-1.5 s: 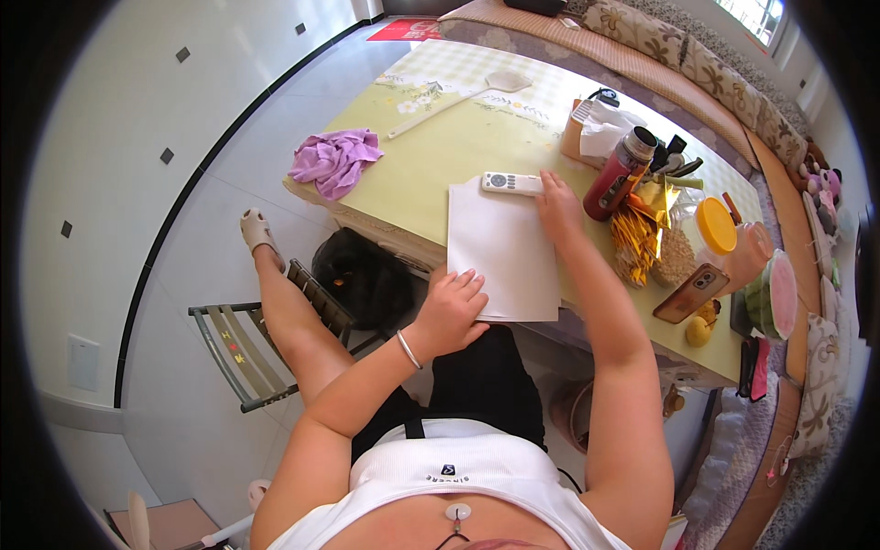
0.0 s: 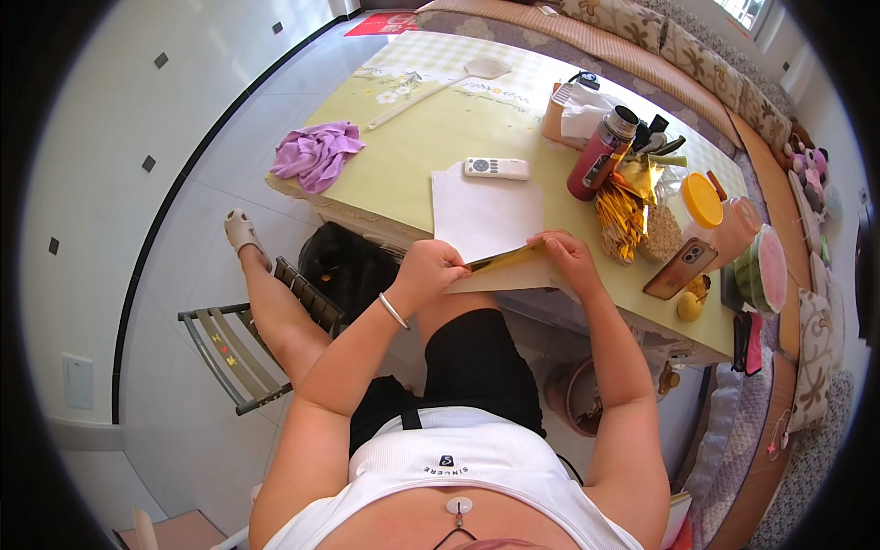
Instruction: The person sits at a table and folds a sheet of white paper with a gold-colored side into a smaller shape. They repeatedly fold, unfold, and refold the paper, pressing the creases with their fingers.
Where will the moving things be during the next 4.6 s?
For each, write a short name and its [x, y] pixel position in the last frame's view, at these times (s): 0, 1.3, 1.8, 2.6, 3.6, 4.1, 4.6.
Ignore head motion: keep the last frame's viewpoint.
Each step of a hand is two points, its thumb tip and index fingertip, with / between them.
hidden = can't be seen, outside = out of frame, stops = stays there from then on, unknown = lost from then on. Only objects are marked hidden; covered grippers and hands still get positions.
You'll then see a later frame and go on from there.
gold foil paper sheet: [500, 257] [492, 219] [490, 225] stops
left hand: [467, 276]/[458, 270] [445, 230]/[439, 216] [442, 234]/[435, 216] [437, 235]/[434, 218] [469, 240]/[476, 230] [462, 244]/[457, 211] [449, 235]/[427, 191]
right hand: [544, 243]/[537, 242] [537, 239]/[547, 244] [536, 242]/[548, 248] [542, 244]/[548, 249] [473, 274]/[480, 233] [514, 286]/[529, 243] [516, 286]/[530, 243]

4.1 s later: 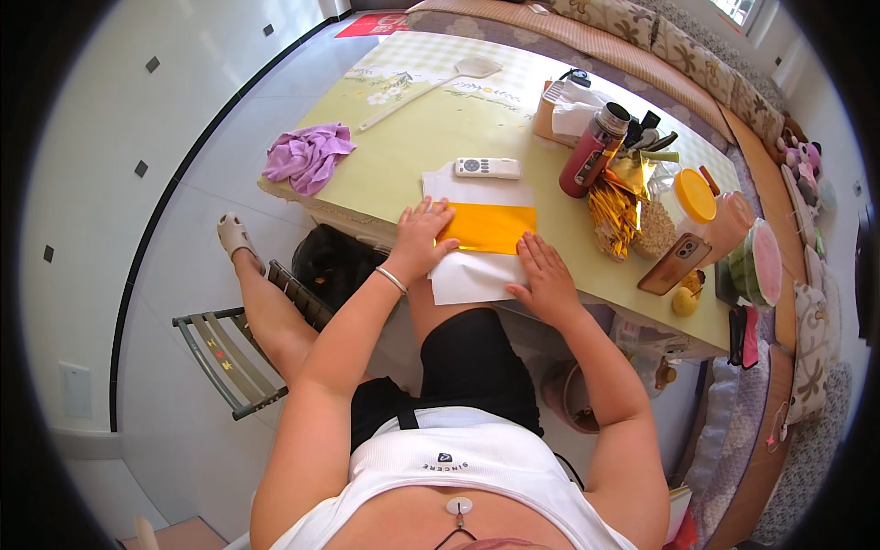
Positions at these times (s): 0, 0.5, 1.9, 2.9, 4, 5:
left hand: [455, 243]/[449, 210] [442, 235]/[419, 191] [459, 286]/[450, 247] [459, 284]/[449, 249] [453, 284]/[443, 251] [451, 295]/[435, 257]
right hand: [508, 284]/[522, 241] [509, 284]/[522, 241] [509, 283]/[522, 240] [512, 265]/[523, 241] [511, 264]/[521, 242] [524, 253]/[529, 235]

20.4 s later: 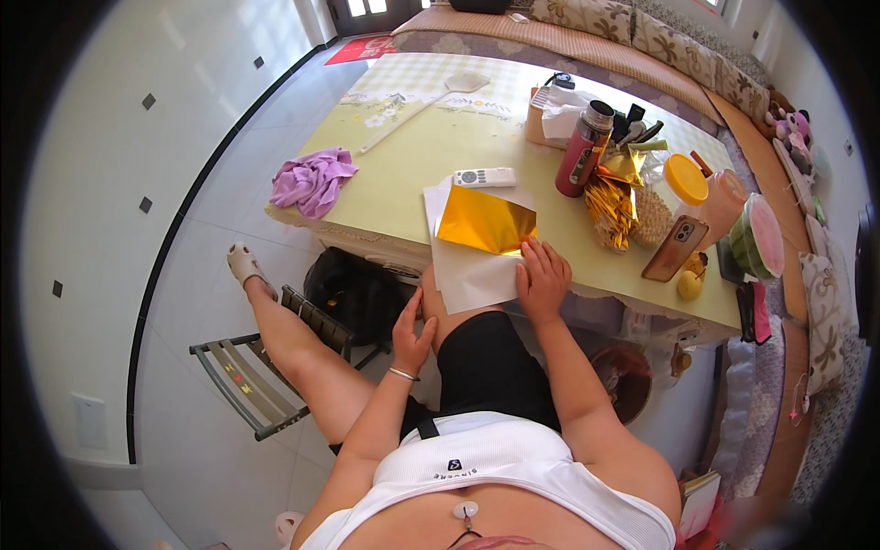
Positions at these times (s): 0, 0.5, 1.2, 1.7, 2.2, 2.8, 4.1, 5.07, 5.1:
gold foil paper sheet: [487, 221] [485, 222] [479, 231] [477, 235] [476, 234] [476, 238] [494, 251] [497, 262] [497, 262]
left hand: [434, 318]/[421, 289] [476, 290]/[476, 255] [486, 269]/[474, 235] [481, 272]/[471, 240] [473, 265]/[461, 242] [436, 234]/[436, 219] [455, 259]/[441, 260] [456, 268]/[446, 260] [455, 268]/[447, 257]
right hand: [520, 264]/[527, 244] [519, 267]/[526, 246] [520, 258]/[521, 239] [531, 245]/[524, 229] [533, 240]/[524, 232] [510, 234]/[516, 204] [530, 235]/[535, 242] [537, 257]/[544, 256] [537, 257]/[545, 256]

